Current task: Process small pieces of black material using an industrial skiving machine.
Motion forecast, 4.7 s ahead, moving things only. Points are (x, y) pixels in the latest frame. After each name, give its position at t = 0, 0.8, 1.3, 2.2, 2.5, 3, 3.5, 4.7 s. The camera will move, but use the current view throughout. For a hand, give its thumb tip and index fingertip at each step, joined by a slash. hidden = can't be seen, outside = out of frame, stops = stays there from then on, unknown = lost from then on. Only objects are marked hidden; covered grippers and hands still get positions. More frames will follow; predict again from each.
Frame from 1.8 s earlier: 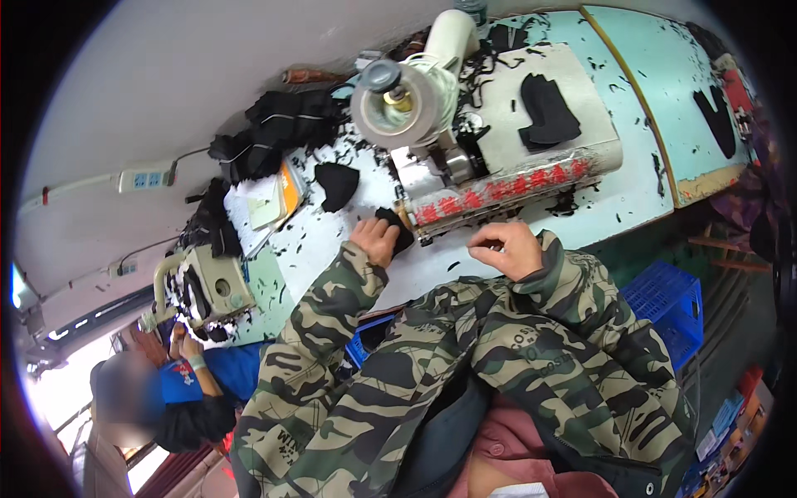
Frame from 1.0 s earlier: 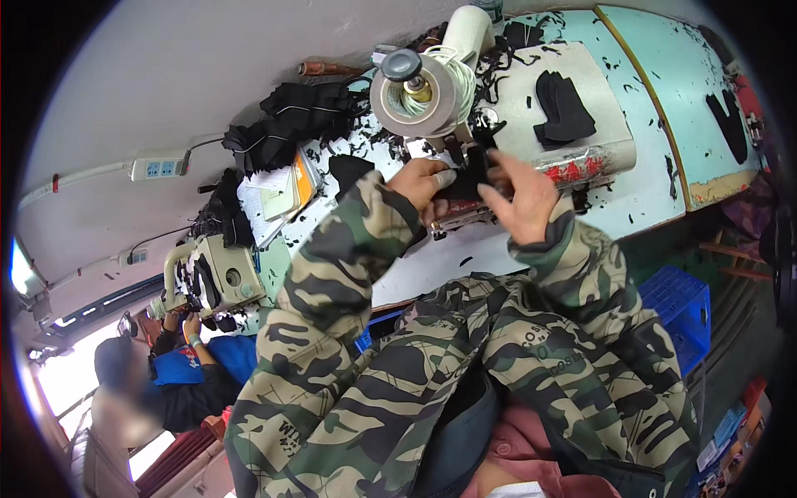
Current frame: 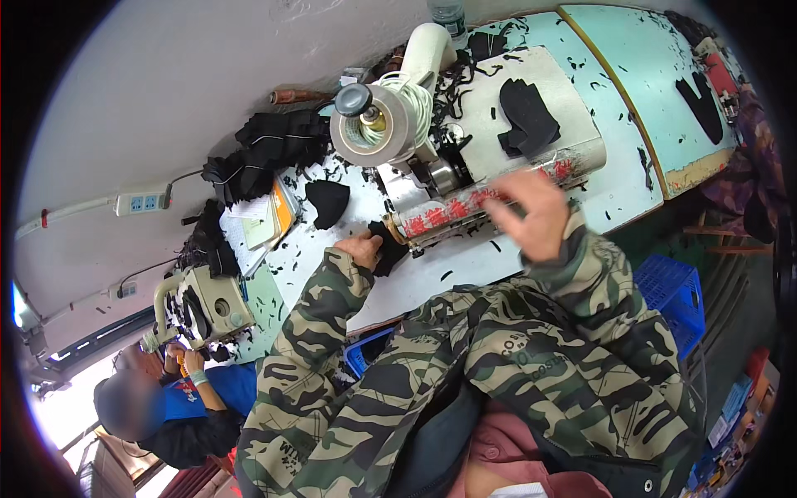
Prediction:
black material piece: (386, 244) (431, 202) (514, 114) (528, 114) (528, 114) (528, 114) hidden hidden
black material piece: hidden hidden (386, 254) (404, 219) (435, 199) (443, 193) (519, 114) (519, 114)
black material piece: hidden hidden hidden hidden hidden hidden (392, 246) (431, 225)
left hand: (378, 255)/(376, 246) (422, 186)/(426, 196) (378, 235)/(371, 226) (406, 199)/(412, 208) (424, 189)/(430, 196) (412, 195)/(417, 199) (385, 255)/(383, 247) (425, 218)/(433, 225)
right hand: (494, 215)/(495, 196) (451, 197)/(453, 170) (522, 138)/(525, 116) (429, 226)/(422, 207) (455, 198)/(458, 166) (465, 205)/(468, 180) (547, 162)/(542, 148) (450, 220)/(452, 207)

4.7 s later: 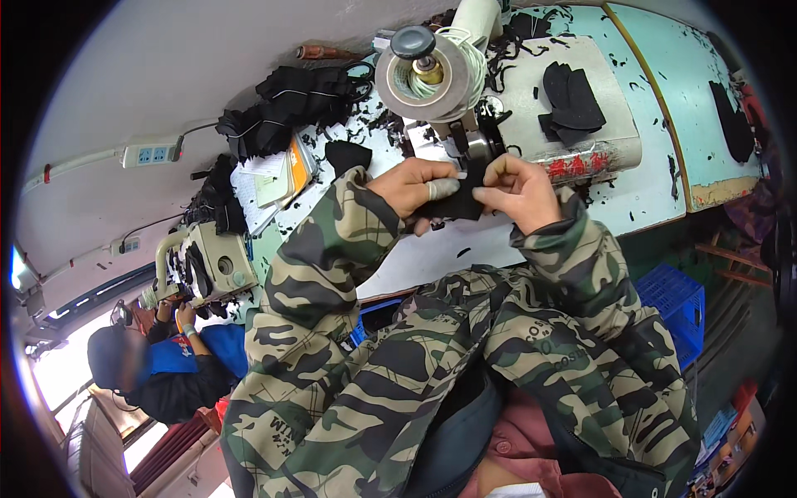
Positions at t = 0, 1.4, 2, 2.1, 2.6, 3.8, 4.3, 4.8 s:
black material piece: (458, 198) (529, 124) (581, 101) (581, 101) (581, 101) (581, 101) hidden hidden
black material piece: hidden (403, 221) (418, 218) (440, 235) (436, 173) (486, 177) (581, 99) (581, 99)
black material piece: hidden hidden hidden hidden (408, 226) hidden (409, 220) (440, 201)
left hand: (454, 189)/(461, 198) (396, 199)/(389, 189) (403, 233)/(411, 220) (418, 239)/(427, 227) (444, 156)/(448, 165) (421, 156)/(422, 159) (401, 240)/(399, 231) (446, 188)/(453, 194)
right hand: (480, 195)/(483, 182) (563, 137)/(561, 119) (495, 248)/(489, 234) (481, 251)/(475, 236) (466, 189)/(462, 167) (506, 182)/(507, 165) (535, 178)/(537, 162) (473, 200)/(467, 184)

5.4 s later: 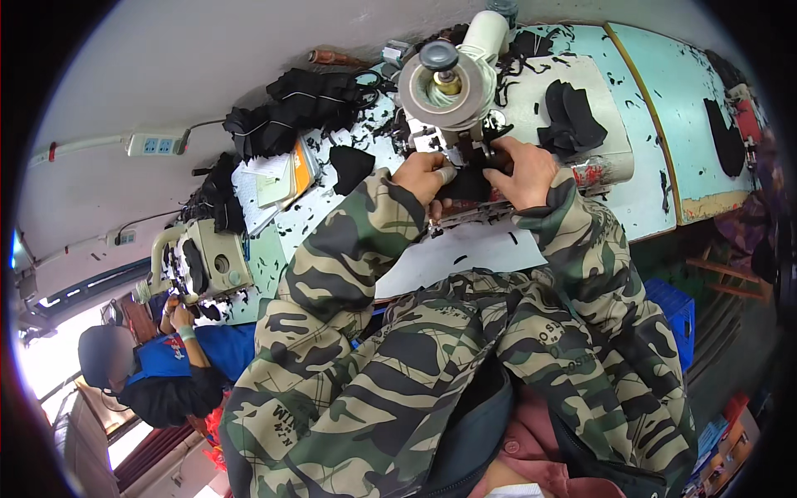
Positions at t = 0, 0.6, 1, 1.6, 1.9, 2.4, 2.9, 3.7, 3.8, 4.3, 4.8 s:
black material piece: (468, 182) (479, 190) (564, 111) (562, 113) (575, 118) (575, 118) (575, 118) hidden hidden hidden hidden
black material piece: hidden hidden (405, 228) (419, 239) (450, 250) (433, 180) (465, 192) (568, 108) (566, 107) (555, 101) (559, 104)
left hand: (452, 173)/(457, 179) (427, 152)/(433, 157) (445, 72)/(450, 72) (411, 247)/(406, 232) (434, 244)/(441, 233) (452, 163)/(450, 176) (451, 174)/(457, 181) (407, 236)/(404, 223) stops
right hand: (487, 170)/(495, 140) (494, 184)/(499, 163) (568, 140)/(568, 117) (548, 138)/(565, 96) (487, 254)/(483, 238) (458, 199)/(455, 182) (483, 198)/(486, 179) (573, 132)/(579, 109) (521, 102)/(538, 65) (566, 67)/(573, 56) (578, 107)/(587, 109)

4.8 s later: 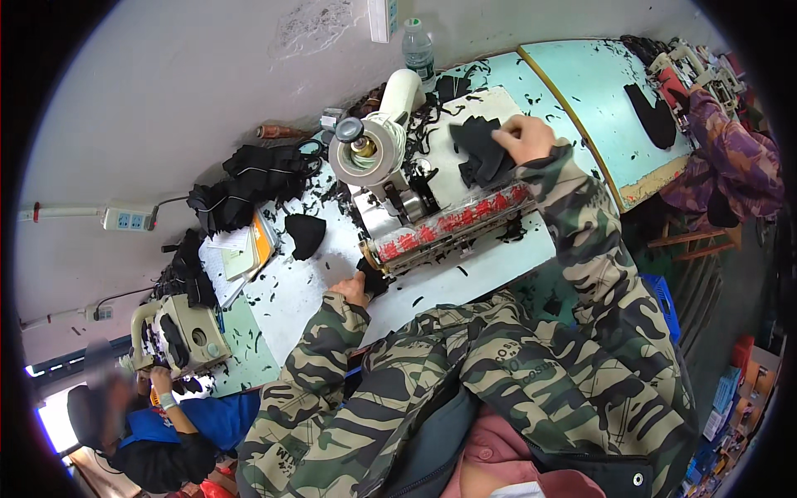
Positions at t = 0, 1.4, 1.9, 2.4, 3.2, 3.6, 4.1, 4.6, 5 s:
black material piece: (372, 278) (400, 250) (376, 239) (408, 227) (428, 221) (497, 143) stops
left hand: (366, 294)/(360, 281) (394, 246)/(402, 253) (384, 219)/(387, 231) (395, 221)/(401, 228) (391, 212)/(395, 224) (345, 205)/(347, 204) (341, 201)/(351, 206) stops
right hand: (498, 137)/(507, 137) (420, 243)/(420, 233) (400, 242)/(397, 229) (430, 217)/(431, 188) (440, 234)/(443, 223) (510, 181)/(503, 165) (468, 271)/(475, 257) (458, 256)/(468, 254) (457, 253)/(459, 247)

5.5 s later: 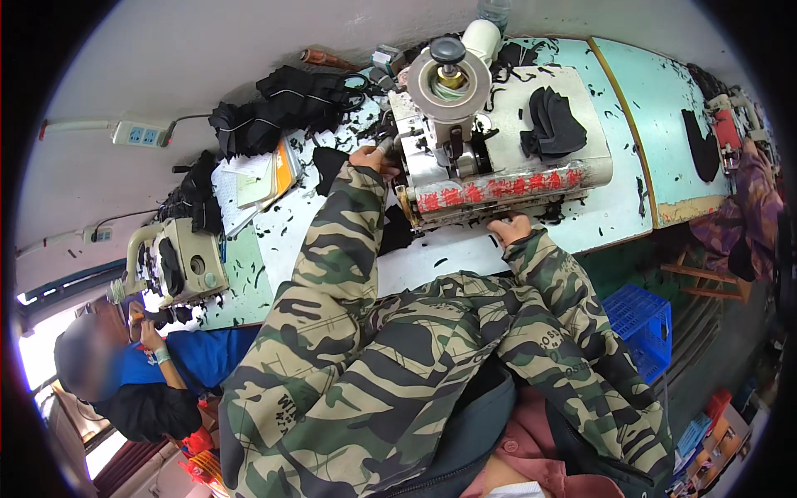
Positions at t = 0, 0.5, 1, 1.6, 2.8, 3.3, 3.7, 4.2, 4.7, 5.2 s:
black material piece: (397, 230) (397, 230) (397, 230) (392, 227) (432, 204) (450, 180) (475, 180) (563, 121) stops
black material piece: hidden hidden hidden hidden hidden hidden hidden (393, 222) (436, 211) (449, 182)
left hand: (389, 142)/(381, 148) (390, 144)/(388, 142) (412, 230)/(408, 227) (381, 238)/(376, 224) (430, 196)/(436, 202) (440, 166)/(444, 172) (434, 165)/(440, 173) (384, 235)/(384, 220) (434, 208)/(438, 210) (442, 169)/(447, 176)
right hand: (490, 224)/(494, 229) (491, 223)/(493, 222) (491, 223)/(494, 227) (492, 230)/(494, 236) (460, 212)/(455, 192) (475, 186)/(477, 171) (469, 193)/(477, 164) (539, 163)/(544, 147) (457, 219)/(456, 203) (476, 181)/(483, 157)

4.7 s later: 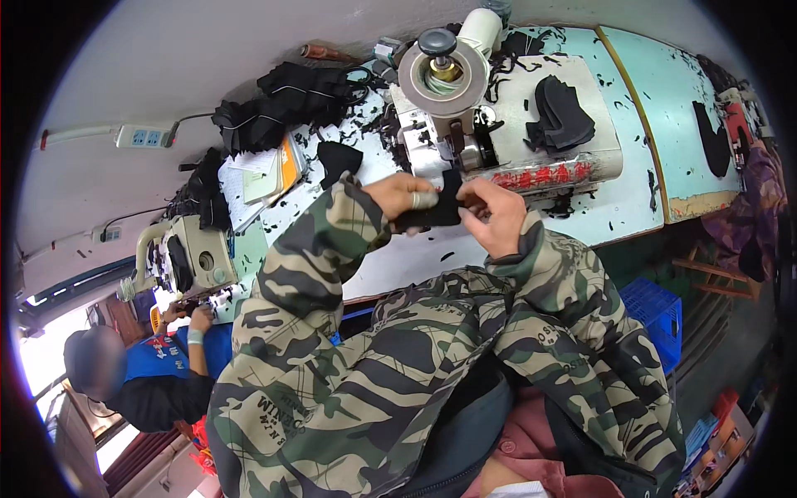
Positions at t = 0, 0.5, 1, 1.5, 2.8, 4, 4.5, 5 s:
black material piece: (437, 207) (451, 176) (474, 175) (466, 175) (568, 114) (568, 114) (568, 114) hidden
black material piece: hidden hidden hidden hidden (395, 204) (468, 177) (488, 178) (565, 111)
left hand: (435, 204)/(440, 206) (442, 163)/(448, 170) (455, 166)/(455, 168) (445, 164)/(445, 166) (382, 220)/(377, 207) (449, 166)/(453, 172) (451, 166)/(449, 165) (380, 214)/(377, 205)
right hand: (459, 215)/(457, 198) (477, 175)/(485, 150) (488, 167)/(500, 133) (481, 167)/(489, 157) (485, 235)/(484, 227) (486, 172)/(492, 145) (493, 190)/(502, 158) (533, 173)/(539, 156)

